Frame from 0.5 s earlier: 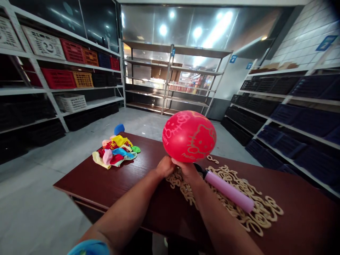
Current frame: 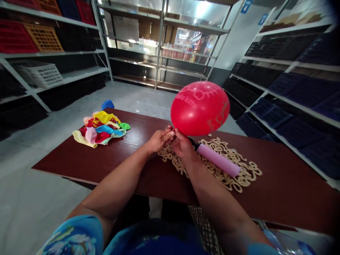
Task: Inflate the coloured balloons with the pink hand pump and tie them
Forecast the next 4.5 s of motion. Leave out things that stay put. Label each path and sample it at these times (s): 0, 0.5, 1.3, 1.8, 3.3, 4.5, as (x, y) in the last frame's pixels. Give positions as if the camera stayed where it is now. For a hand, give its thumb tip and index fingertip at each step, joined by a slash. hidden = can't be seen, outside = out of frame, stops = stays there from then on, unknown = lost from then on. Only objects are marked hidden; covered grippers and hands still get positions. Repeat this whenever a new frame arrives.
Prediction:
red Hello Kitty balloon: (200, 108) (166, 97) (154, 106) (167, 100) (155, 99) (199, 120)
beige tie cord: hidden (172, 132) (162, 135) (169, 130) (163, 126) (161, 126)
left hand: (174, 133)/(171, 139) (153, 121)/(153, 124) (150, 118)/(152, 121) (157, 120)/(159, 124) (148, 119)/(149, 124) (165, 129)/(160, 132)
right hand: (175, 129)/(172, 129) (172, 131)/(173, 130) (163, 137)/(159, 136) (172, 130)/(171, 126) (177, 131)/(176, 135) (167, 130)/(162, 127)

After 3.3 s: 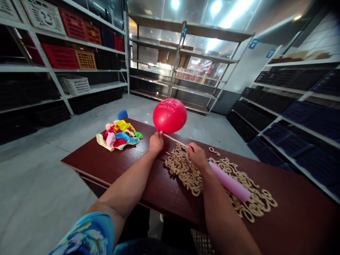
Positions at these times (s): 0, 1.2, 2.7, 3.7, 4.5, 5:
red Hello Kitty balloon: (170, 115) (210, 138) (180, 127) (178, 122) (174, 129) (174, 130)
beige tie cord: (174, 140) (174, 140) (176, 145) (176, 145) (183, 149) (182, 150)
left hand: (162, 132)/(163, 136) (177, 143)/(172, 145) (176, 143)/(175, 150) (179, 142)/(178, 148) (183, 150)/(178, 153) (182, 150)/(178, 153)
right hand: (187, 146)/(186, 149) (179, 143)/(174, 141) (176, 145)/(178, 147) (178, 143)/(179, 143) (186, 142)/(186, 144) (187, 142)/(188, 144)

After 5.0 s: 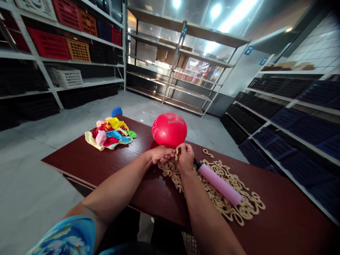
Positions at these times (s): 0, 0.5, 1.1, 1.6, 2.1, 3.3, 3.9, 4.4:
red Hello Kitty balloon: (169, 130) (189, 126) hidden hidden (191, 141) hidden hidden hidden
pink hand pump: (217, 182) (217, 182) (217, 182) (217, 182) (217, 182) (185, 169) (182, 165) (176, 157)
lime green balloon: (132, 134) (132, 134) (131, 134) (167, 148) (176, 144) (148, 136) (146, 136) (140, 139)
beige tie cord: (177, 152) (178, 127) hidden hidden hidden hidden hidden hidden
left hand: (176, 152)/(172, 155) (158, 135)/(155, 131) (149, 138)/(145, 135) (168, 141)/(168, 138) (174, 156)/(177, 150) (156, 134)/(157, 132) (159, 135)/(156, 132) (153, 131)/(154, 132)
right hand: (182, 143)/(182, 146) (176, 144)/(179, 142) (173, 146)/(176, 143) (168, 149)/(169, 145) (175, 145)/(173, 142) (193, 183)/(195, 170) (190, 177)/(192, 165) (182, 167)/(183, 155)

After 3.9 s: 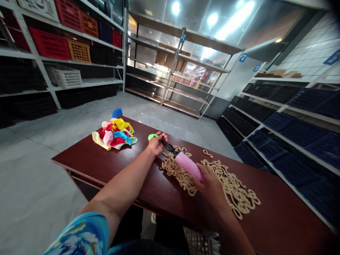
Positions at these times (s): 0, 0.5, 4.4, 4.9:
pink hand pump: (186, 164) (179, 157) (185, 150) (185, 151)
left hand: (163, 136)/(161, 133) (157, 132)/(158, 133) unknown
right hand: (193, 175)/(195, 164) (185, 166)/(186, 155) (187, 160)/(191, 153) (188, 160)/(192, 153)

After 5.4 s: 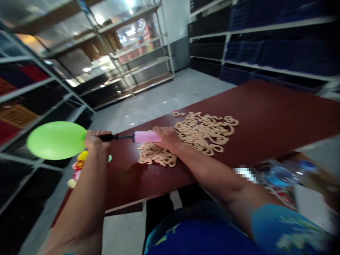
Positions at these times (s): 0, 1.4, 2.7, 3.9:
pink hand pump: (146, 137) (134, 144) stops
lime green balloon: (57, 140) (83, 146) (36, 155) (79, 145)
left hand: (90, 131)/(89, 136) (108, 133)/(112, 139) (80, 136)/(81, 141) (109, 132)/(113, 138)

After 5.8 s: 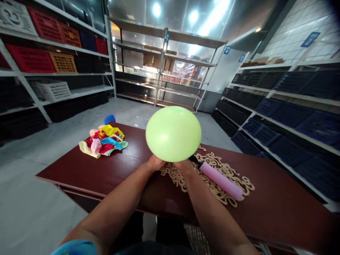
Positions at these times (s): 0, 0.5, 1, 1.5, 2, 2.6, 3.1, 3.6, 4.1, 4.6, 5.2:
lime green balloon: (173, 134) (190, 128) (145, 115) (163, 127) (170, 127) (169, 122) (153, 121) (177, 122) (167, 130) (167, 133) (166, 129)
beige tie cord: hidden hidden (164, 158) (173, 148) (172, 147) (163, 143) (167, 149) stops
left hand: (164, 150)/(159, 149) (167, 144)/(165, 150) (148, 135)/(148, 139) (159, 139)/(161, 144) (167, 144)/(167, 148) (166, 145)/(166, 152) (164, 145)/(160, 147) (165, 144)/(162, 148) (166, 146)/(166, 152) stops
right hand: (163, 151)/(163, 144) (170, 148)/(169, 147) (170, 157)/(170, 159) (184, 145)/(181, 150) (183, 145)/(180, 149) (165, 138)/(161, 138) (170, 145)/(167, 148) (168, 147)/(167, 151) (169, 149)/(166, 149) (168, 148)/(169, 151) (171, 147)/(170, 149)

